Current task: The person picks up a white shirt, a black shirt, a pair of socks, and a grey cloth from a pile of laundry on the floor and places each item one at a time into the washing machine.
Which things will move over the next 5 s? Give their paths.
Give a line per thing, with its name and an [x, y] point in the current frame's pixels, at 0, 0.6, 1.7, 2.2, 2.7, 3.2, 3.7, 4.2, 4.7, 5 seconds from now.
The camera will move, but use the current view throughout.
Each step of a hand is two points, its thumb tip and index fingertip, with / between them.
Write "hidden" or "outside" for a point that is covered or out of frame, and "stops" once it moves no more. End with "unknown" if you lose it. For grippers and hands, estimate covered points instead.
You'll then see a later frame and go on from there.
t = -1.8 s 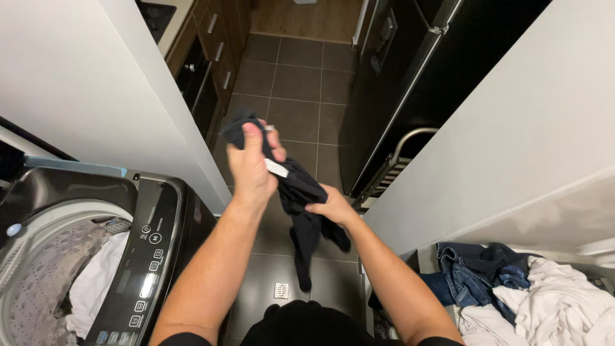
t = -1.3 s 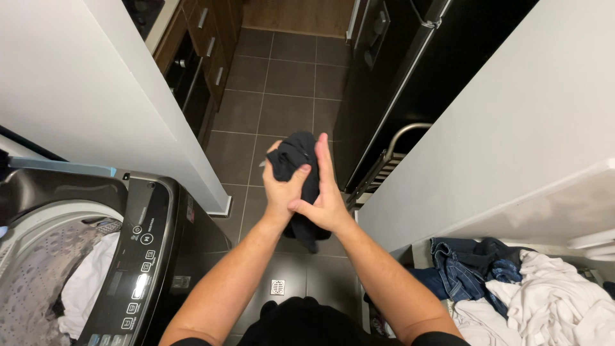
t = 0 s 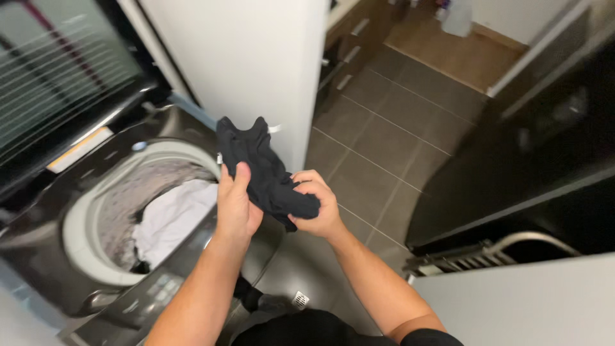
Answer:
black shirt: [264, 175] [106, 149] [105, 163] [105, 165] [95, 189] [92, 173] [105, 169] [108, 175] [142, 192] [165, 210]
left hand: [241, 159]/[240, 142] [100, 148]/[95, 146] [64, 156]/[63, 155] [46, 163]/[58, 171] outside outside/[9, 214] outside/[1, 184] [43, 208]/[49, 202] [106, 217]/[108, 217] [153, 244]/[154, 242]
right hand: [284, 214]/[296, 192] [134, 144]/[120, 140] [100, 130]/[68, 137] [97, 121]/[93, 120] [160, 110]/[139, 95] [157, 90]/[152, 93] [125, 85]/[115, 85] [151, 119]/[142, 119] [178, 158]/[172, 158] [213, 187]/[208, 192]

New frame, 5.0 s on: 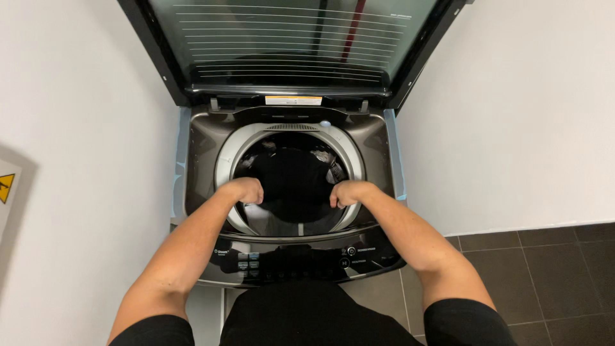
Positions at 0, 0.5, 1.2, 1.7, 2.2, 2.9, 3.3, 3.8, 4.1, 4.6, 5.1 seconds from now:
left hand: [263, 202]/[264, 199] [300, 165]/[304, 149] outside/[360, 341] [329, 338]/[326, 326] outside outside outside outside unknown
right hand: [340, 206]/[331, 203] [344, 164]/[341, 135] outside outside outside outside outside outside outside outside outside

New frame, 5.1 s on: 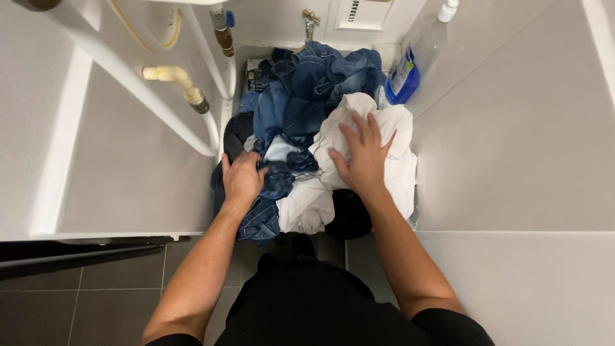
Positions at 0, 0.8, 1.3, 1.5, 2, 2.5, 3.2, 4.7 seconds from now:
black and grey sock with white stripes: hidden [251, 166] [257, 156] [281, 159] [260, 162] [293, 181] [293, 173] [273, 181]
blue patterned shorts: [282, 161] [348, 123] [344, 134] stops
grey sock: hidden [269, 151] [269, 151] [279, 142] [264, 128] [334, 155] [307, 182] [305, 193]
grey sock: hidden [254, 143] [263, 143] [275, 135] [243, 130] [287, 135] [288, 138] hidden
left hand: [266, 169]/[257, 158] [348, 164]/[362, 144] [263, 154]/[256, 142] [285, 165]/[269, 136] [268, 138]/[261, 132] [293, 138]/[293, 121] [302, 162]/[291, 136] [274, 180]/[265, 190]
right hand: [329, 152]/[343, 125] [346, 143]/[349, 126] [347, 142]/[351, 124] [347, 142]/[352, 124] [345, 143]/[351, 125] [346, 143]/[346, 138] [302, 153]/[300, 149] [276, 167]/[268, 152]

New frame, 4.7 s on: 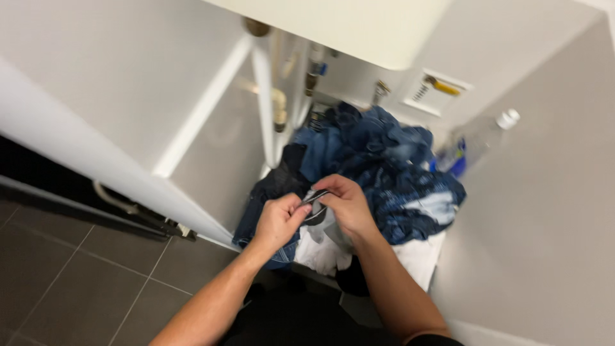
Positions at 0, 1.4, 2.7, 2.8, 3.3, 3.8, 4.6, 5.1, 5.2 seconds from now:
black and grey sock with white stripes: [315, 208] outside outside outside outside outside outside outside outside
left hand: [310, 209]/[299, 216] outside outside outside outside outside outside outside outside
right hand: [316, 198]/[314, 183] outside outside outside outside outside outside outside outside

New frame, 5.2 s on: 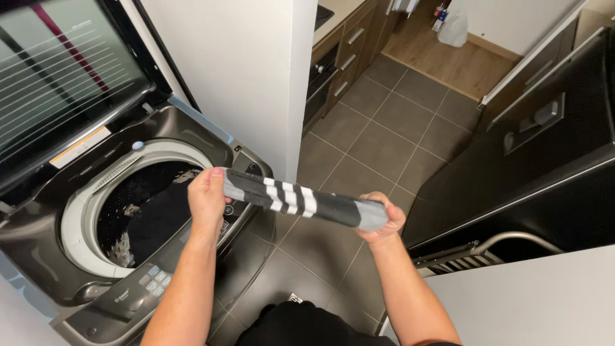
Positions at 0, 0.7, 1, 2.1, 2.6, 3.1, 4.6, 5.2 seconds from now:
black and grey sock with white stripes: [298, 200] [288, 195] [296, 202] [299, 196] [311, 215] [307, 206] [176, 178] [148, 182]
left hand: [214, 170]/[227, 174] [220, 176]/[226, 178] [272, 210]/[265, 200] [256, 201]/[252, 181] [317, 219]/[314, 219] [301, 224]/[297, 183] [166, 207]/[148, 192] [117, 215]/[111, 209]
right hand: [389, 207]/[371, 207] [371, 202]/[354, 202] [324, 194]/[326, 191] [332, 185]/[333, 181] [300, 181]/[301, 180] [307, 177]/[306, 176] [187, 156]/[188, 143] [163, 147]/[164, 138]

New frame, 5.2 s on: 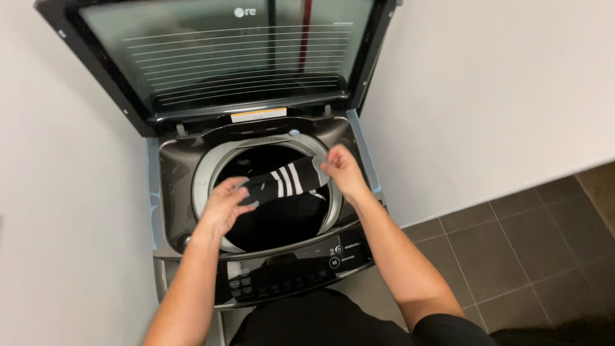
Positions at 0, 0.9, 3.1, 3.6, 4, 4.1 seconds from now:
left hand: [245, 192]/[244, 183] [249, 167]/[229, 144] unknown
right hand: [321, 165]/[329, 159] [305, 189]/[318, 161] outside outside outside outside

